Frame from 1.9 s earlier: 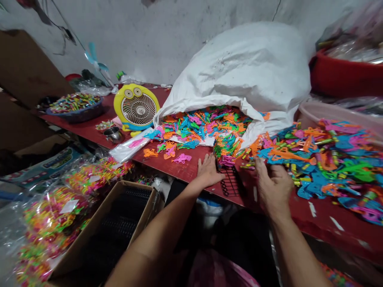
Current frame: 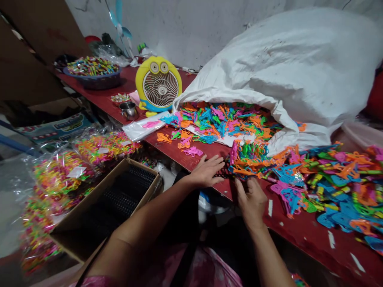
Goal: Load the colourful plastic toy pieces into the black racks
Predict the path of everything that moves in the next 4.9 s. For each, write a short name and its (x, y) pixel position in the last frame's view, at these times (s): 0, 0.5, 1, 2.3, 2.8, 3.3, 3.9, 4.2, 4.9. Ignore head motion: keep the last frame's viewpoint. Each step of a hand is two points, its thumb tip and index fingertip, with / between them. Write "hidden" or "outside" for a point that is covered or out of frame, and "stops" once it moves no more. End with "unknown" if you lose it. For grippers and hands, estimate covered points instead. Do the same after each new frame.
black plastic rack with toys: (236, 170) (235, 169) (245, 165) (254, 172) (254, 172) (254, 172) (254, 172) (254, 172) (244, 169)
blue, orange and pink toy piece: (248, 170) (245, 166) (250, 164) (240, 171) (246, 180) (244, 178) (232, 168) (236, 165) (224, 163)
left hand: (224, 181)/(227, 164) (226, 181)/(228, 163) (243, 168)/(239, 159) (247, 180)/(235, 171) (250, 175)/(240, 192) (247, 182)/(243, 192) (236, 183)/(234, 184) (236, 175)/(233, 174) (234, 174)/(232, 173)
right hand: (237, 180)/(240, 187) (237, 177)/(237, 183) (237, 178)/(236, 172) (254, 190)/(246, 187) (254, 199)/(244, 205) (251, 195)/(241, 201) (245, 188)/(234, 186) (267, 181)/(263, 176) (258, 176)/(254, 169)

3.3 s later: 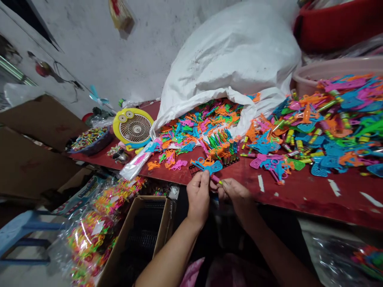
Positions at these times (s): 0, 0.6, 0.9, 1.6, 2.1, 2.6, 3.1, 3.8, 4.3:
blue, orange and pink toy piece: (211, 170) (203, 165) (208, 161) (200, 164) (206, 162) (209, 161) (202, 162) (212, 170) (212, 170)
left hand: (209, 173)/(215, 182) (210, 177)/(210, 179) (211, 169)/(210, 170) (212, 168)/(212, 169) (215, 166)/(214, 166) (217, 169)/(217, 169) (212, 170)/(213, 168) (219, 180)/(219, 174) (219, 180)/(219, 175)
right hand: (223, 182)/(220, 191) (219, 177)/(216, 179) (240, 162)/(239, 158) (238, 159)/(234, 155) (237, 160)/(233, 156) (237, 160)/(233, 157) (236, 159)/(243, 146) (218, 157)/(243, 133) (215, 162)/(245, 133)

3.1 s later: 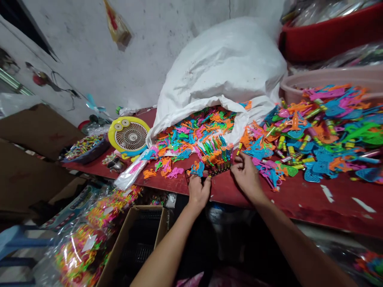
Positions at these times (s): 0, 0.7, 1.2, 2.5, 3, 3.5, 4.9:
black plastic rack with toys: (212, 167) (205, 168) (205, 170) (212, 170) (214, 171) (209, 173) (214, 182)
blue, orange and pink toy piece: (197, 170) (205, 178) (205, 177) (208, 175) (208, 172) hidden hidden
left hand: (208, 177)/(209, 175) (214, 187)/(215, 181) (215, 187)/(214, 182) (217, 178)/(214, 180) (216, 178)/(214, 176) (218, 177)/(215, 179) (237, 196)/(231, 187)
right hand: (231, 165)/(237, 152) (212, 164)/(236, 140) (210, 169)/(238, 140) (215, 169)/(234, 142) (216, 169)/(235, 141) (224, 170)/(233, 151) (231, 180)/(237, 178)

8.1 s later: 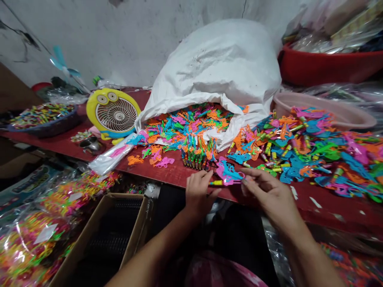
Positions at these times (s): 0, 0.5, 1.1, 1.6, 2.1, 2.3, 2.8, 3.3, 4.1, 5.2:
black plastic rack with toys: (202, 162) (202, 162) (202, 162) (202, 162) (201, 162) (203, 166) (205, 172) (206, 171) (216, 168) (199, 173)
blue, orange and pink toy piece: (225, 165) (225, 165) (225, 165) (225, 165) hidden hidden hidden hidden hidden (210, 169)
pink and blue toy piece: (227, 173) (231, 206) (214, 184) (232, 172) (224, 164) (226, 166) (225, 166) hidden hidden hidden
left hand: (217, 186)/(212, 174) (223, 207)/(228, 210) (219, 204)/(219, 208) (213, 187)/(207, 175) (194, 167)/(179, 150) (198, 175)/(178, 158) (199, 180)/(180, 165) (193, 173)/(191, 158) (230, 166)/(230, 161) (200, 171)/(195, 162)
right hand: (244, 178)/(241, 171) (227, 209)/(218, 189) (208, 193)/(206, 182) (222, 175)/(224, 182) (217, 171)/(222, 181) (220, 172)/(224, 182) (222, 174)/(227, 180) (219, 177)/(218, 177) (223, 178)/(220, 179) (216, 179)/(215, 176)

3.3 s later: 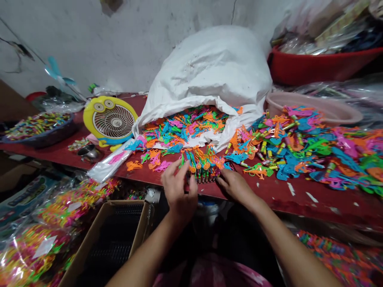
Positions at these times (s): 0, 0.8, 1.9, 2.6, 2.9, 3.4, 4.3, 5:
black plastic rack with toys: (205, 173) (214, 170) (198, 175) (189, 171) (183, 169) (178, 167) (187, 170) (205, 170)
blue, orange and pink toy piece: hidden hidden (209, 171) (207, 175) (200, 174) (189, 178) (203, 178) (211, 183)
left hand: (192, 175)/(189, 161) (227, 166)/(227, 162) (199, 174)/(194, 164) (189, 177)/(186, 178) (190, 173)/(186, 176) (180, 169)/(178, 173) (181, 174)/(180, 170) (188, 170)/(190, 165)
right hand: (218, 178)/(217, 178) (222, 179)/(219, 180) (215, 180)/(214, 177) (218, 188)/(213, 190) (210, 174)/(204, 170) (196, 184)/(192, 179) (209, 170)/(208, 173) (213, 188)/(218, 191)

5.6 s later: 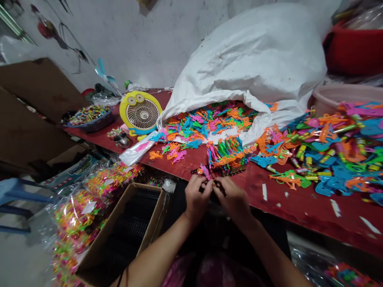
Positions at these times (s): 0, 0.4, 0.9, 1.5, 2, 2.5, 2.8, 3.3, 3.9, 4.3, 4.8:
black plastic rack with toys: (223, 168) (222, 170) (219, 169) (221, 166) (221, 164) (222, 163) (222, 163) (222, 161) (223, 163) (230, 170) (240, 175)
blue, orange and pink toy piece: (206, 173) (206, 171) (211, 171) (212, 162) (210, 158) (209, 154) hidden hidden hidden hidden hidden
left hand: (210, 179)/(211, 183) (214, 177)/(213, 180) (218, 179)/(216, 183) (220, 174)/(219, 175) (217, 171)/(217, 172) (216, 167)/(214, 172) (215, 166)/(214, 168) (215, 165)/(214, 167) (218, 169)/(215, 172) (231, 180)/(226, 183) (243, 192)/(240, 189)
right hand: (217, 185)/(215, 182) (248, 170)/(248, 166) (244, 169)/(242, 162) (244, 170)/(240, 164) (244, 171)/(241, 168) (244, 172)/(244, 173) (244, 172)/(244, 173) (244, 171)/(244, 174) (246, 172)/(245, 172) (251, 182)/(253, 176) (252, 186)/(252, 186)

